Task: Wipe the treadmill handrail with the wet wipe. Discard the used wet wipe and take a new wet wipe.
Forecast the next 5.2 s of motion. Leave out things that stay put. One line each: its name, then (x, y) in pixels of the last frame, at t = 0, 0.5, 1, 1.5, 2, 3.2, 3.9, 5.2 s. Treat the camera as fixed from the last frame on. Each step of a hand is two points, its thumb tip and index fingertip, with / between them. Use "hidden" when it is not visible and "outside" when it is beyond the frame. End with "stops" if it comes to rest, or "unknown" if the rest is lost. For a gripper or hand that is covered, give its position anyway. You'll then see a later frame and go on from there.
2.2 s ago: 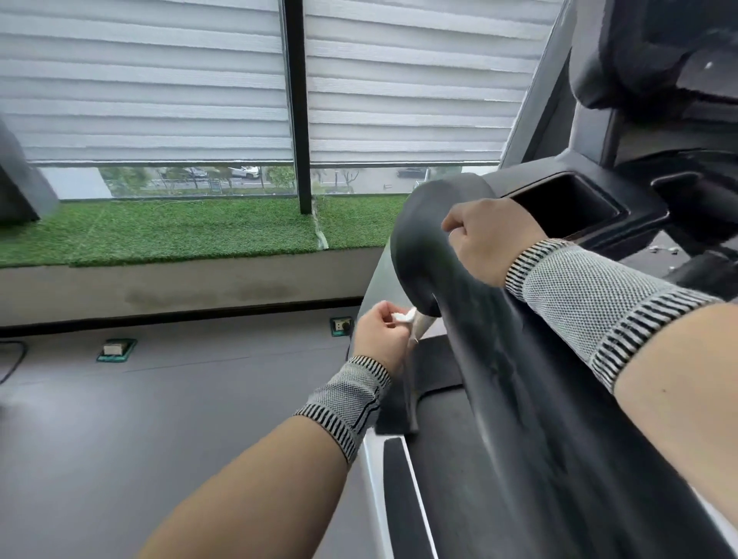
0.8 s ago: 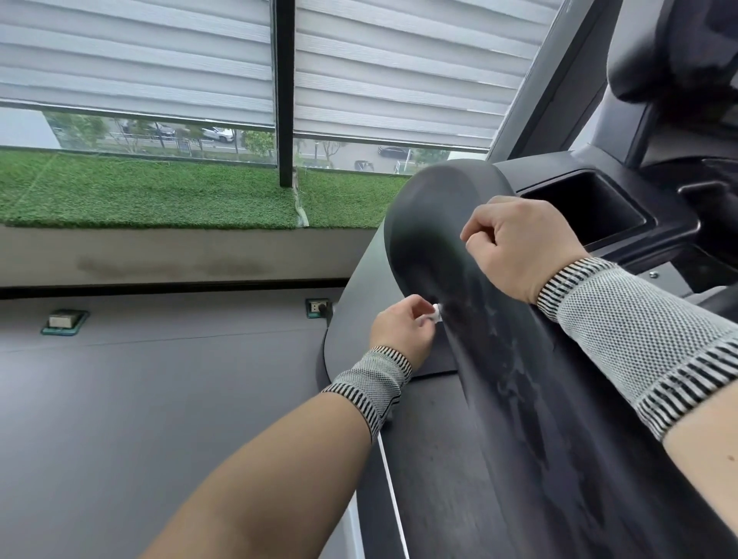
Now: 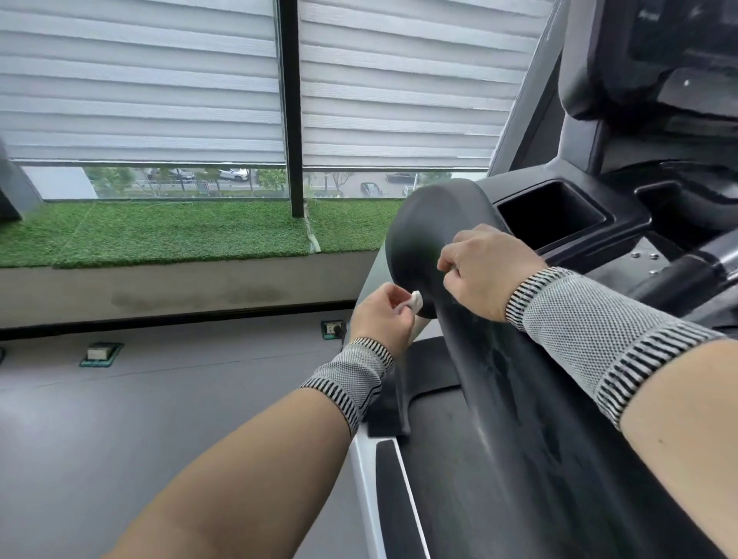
small folded white wet wipe: (413, 302) (406, 355) (402, 408) (425, 539) outside outside hidden hidden
left hand: (408, 301)/(410, 304) (462, 433)/(455, 446) outside unknown
right hand: (441, 265)/(436, 266) (559, 476)/(528, 436) outside unknown

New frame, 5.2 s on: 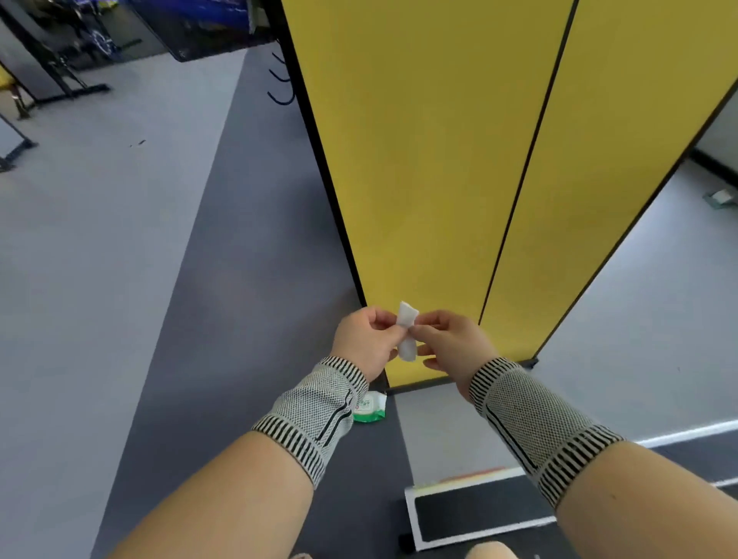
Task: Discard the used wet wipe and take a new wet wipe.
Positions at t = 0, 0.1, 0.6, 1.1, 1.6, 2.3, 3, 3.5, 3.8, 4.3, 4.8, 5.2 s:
small folded white wet wipe: (407, 330) (397, 339) (336, 388) (356, 344) (362, 349) stops
left hand: (409, 326)/(402, 326) (383, 341)/(375, 341) (287, 376)/(284, 375) (307, 332)/(314, 327) (325, 367)/(319, 372) (361, 409)/(365, 399) (355, 386)/(355, 387) (358, 392)/(358, 392) (357, 390)/(353, 392) (357, 387)/(356, 389) (357, 388)/(360, 387) (359, 401)/(360, 406)
right hand: (410, 326)/(410, 327) (381, 342)/(381, 344) (286, 379)/(286, 379) (326, 333)/(332, 327) (338, 385)/(335, 388) (368, 411)/(367, 409) (364, 403)/(365, 401) (362, 403)/(364, 403) (360, 403)/(362, 402) (369, 399)/(370, 398) (375, 394)/(372, 391) (380, 395)/(378, 397)

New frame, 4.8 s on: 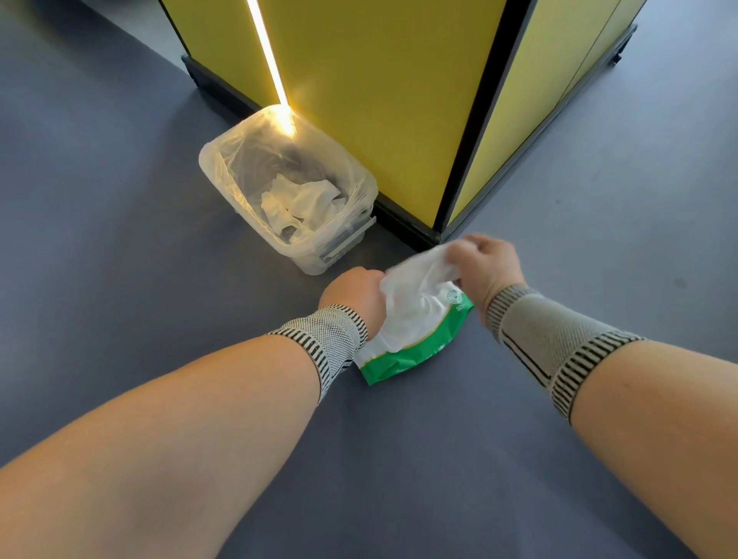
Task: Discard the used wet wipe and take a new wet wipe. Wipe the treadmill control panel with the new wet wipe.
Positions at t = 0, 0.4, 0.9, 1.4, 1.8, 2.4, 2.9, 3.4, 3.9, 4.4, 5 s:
green and white wet wipe pack: (406, 331) (413, 325) (407, 346) (407, 346) (407, 346) (407, 346) hidden hidden hidden hidden hidden
large white wet wipe: (422, 277) (461, 273) (430, 267) (550, 177) hidden hidden hidden hidden hidden hidden hidden
left hand: (377, 284)/(377, 280) (411, 309)/(416, 321) (414, 268)/(436, 250) (548, 176)/(572, 176) unknown
right hand: (454, 251)/(439, 251) (477, 240)/(476, 248) (441, 271)/(440, 280) (563, 139)/(517, 216) unknown

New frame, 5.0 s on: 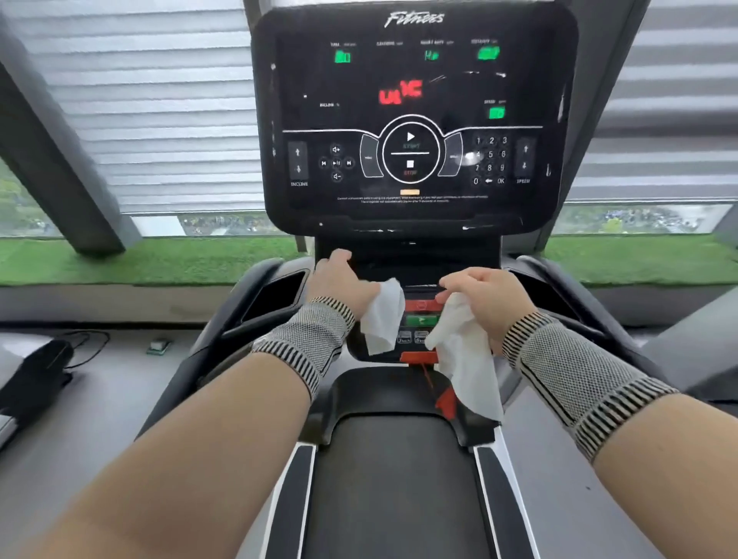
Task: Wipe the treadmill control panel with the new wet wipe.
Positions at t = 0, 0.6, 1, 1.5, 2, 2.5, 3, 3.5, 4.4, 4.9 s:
large white wet wipe: (466, 352) (462, 344) (489, 334) (535, 353) (533, 345) (368, 393) (239, 354) (254, 361) (327, 351) (343, 341)
left hand: (374, 281)/(351, 253) (433, 303)/(432, 303) (444, 296)/(450, 321) (480, 309)/(483, 338) (506, 300)/(500, 322) (333, 369)/(323, 391) (293, 335)/(290, 333) (224, 343)/(235, 365) (314, 318)/(319, 309) (340, 305)/(341, 309)
right hand: (448, 278)/(436, 288) (469, 299)/(460, 289) (530, 286)/(535, 304) (571, 305)/(579, 318) (579, 310)/(557, 311) (386, 333)/(398, 349) (274, 295)/(282, 290) (268, 337)/(268, 334) (307, 292)/(293, 290) (336, 285)/(325, 293)

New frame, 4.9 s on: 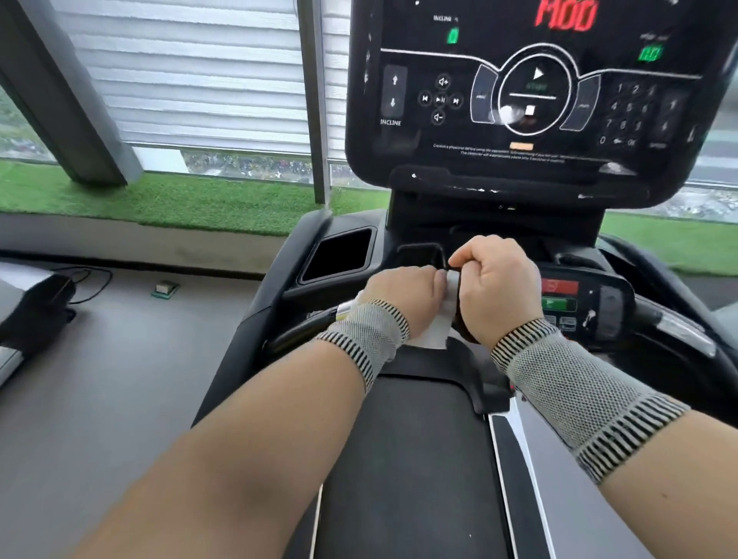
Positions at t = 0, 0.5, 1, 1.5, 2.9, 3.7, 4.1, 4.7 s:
large white wet wipe: (438, 317) (356, 314) (429, 329) (356, 326) (418, 281) (526, 178) (520, 161) (496, 160)
left hand: (441, 276)/(433, 279) (358, 296)/(349, 311) (424, 305)/(410, 280) (341, 299)/(333, 319) (416, 242)/(413, 252) (482, 116)/(473, 153) (499, 128)/(501, 173) (492, 127)/(497, 145)
right hand: (473, 256)/(449, 263) (430, 288)/(415, 289) (438, 284)/(430, 290) (407, 307)/(399, 303) (470, 207)/(452, 213) (516, 135)/(507, 139) (539, 122)/(506, 127) (516, 151)/(503, 163)

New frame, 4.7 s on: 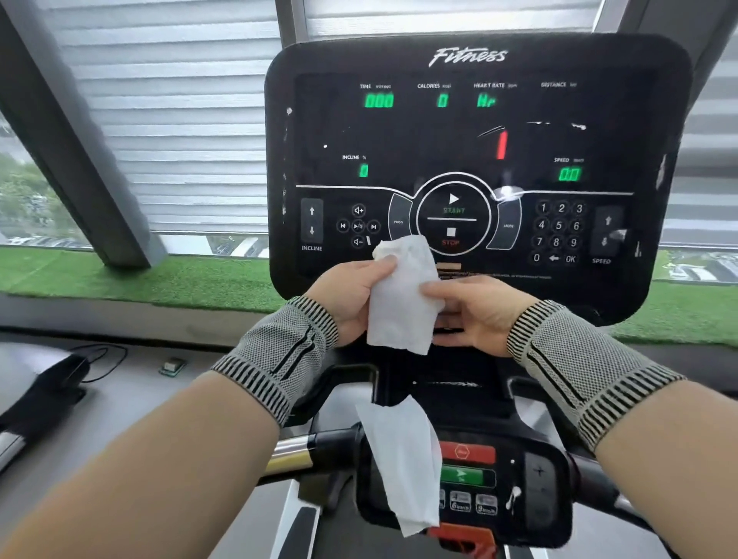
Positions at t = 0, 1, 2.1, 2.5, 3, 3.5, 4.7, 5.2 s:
large white wet wipe: (402, 294) (379, 355) (408, 347) (483, 352) (536, 358) (535, 367) (552, 338) (602, 350)
left hand: (393, 262)/(408, 275) (346, 347)/(354, 352) (364, 344)/(383, 342) (410, 352)/(436, 343) (490, 360)/(503, 355) (514, 363)/(523, 373) (576, 382)/(565, 374) (583, 392)/(570, 376)
right hand: (417, 288)/(412, 295) (383, 346)/(372, 346) (421, 357)/(418, 360) (499, 365)/(490, 367) (553, 369)/(536, 366) (549, 379)/(527, 378) (556, 331)/(552, 336) (610, 360)/(599, 358)

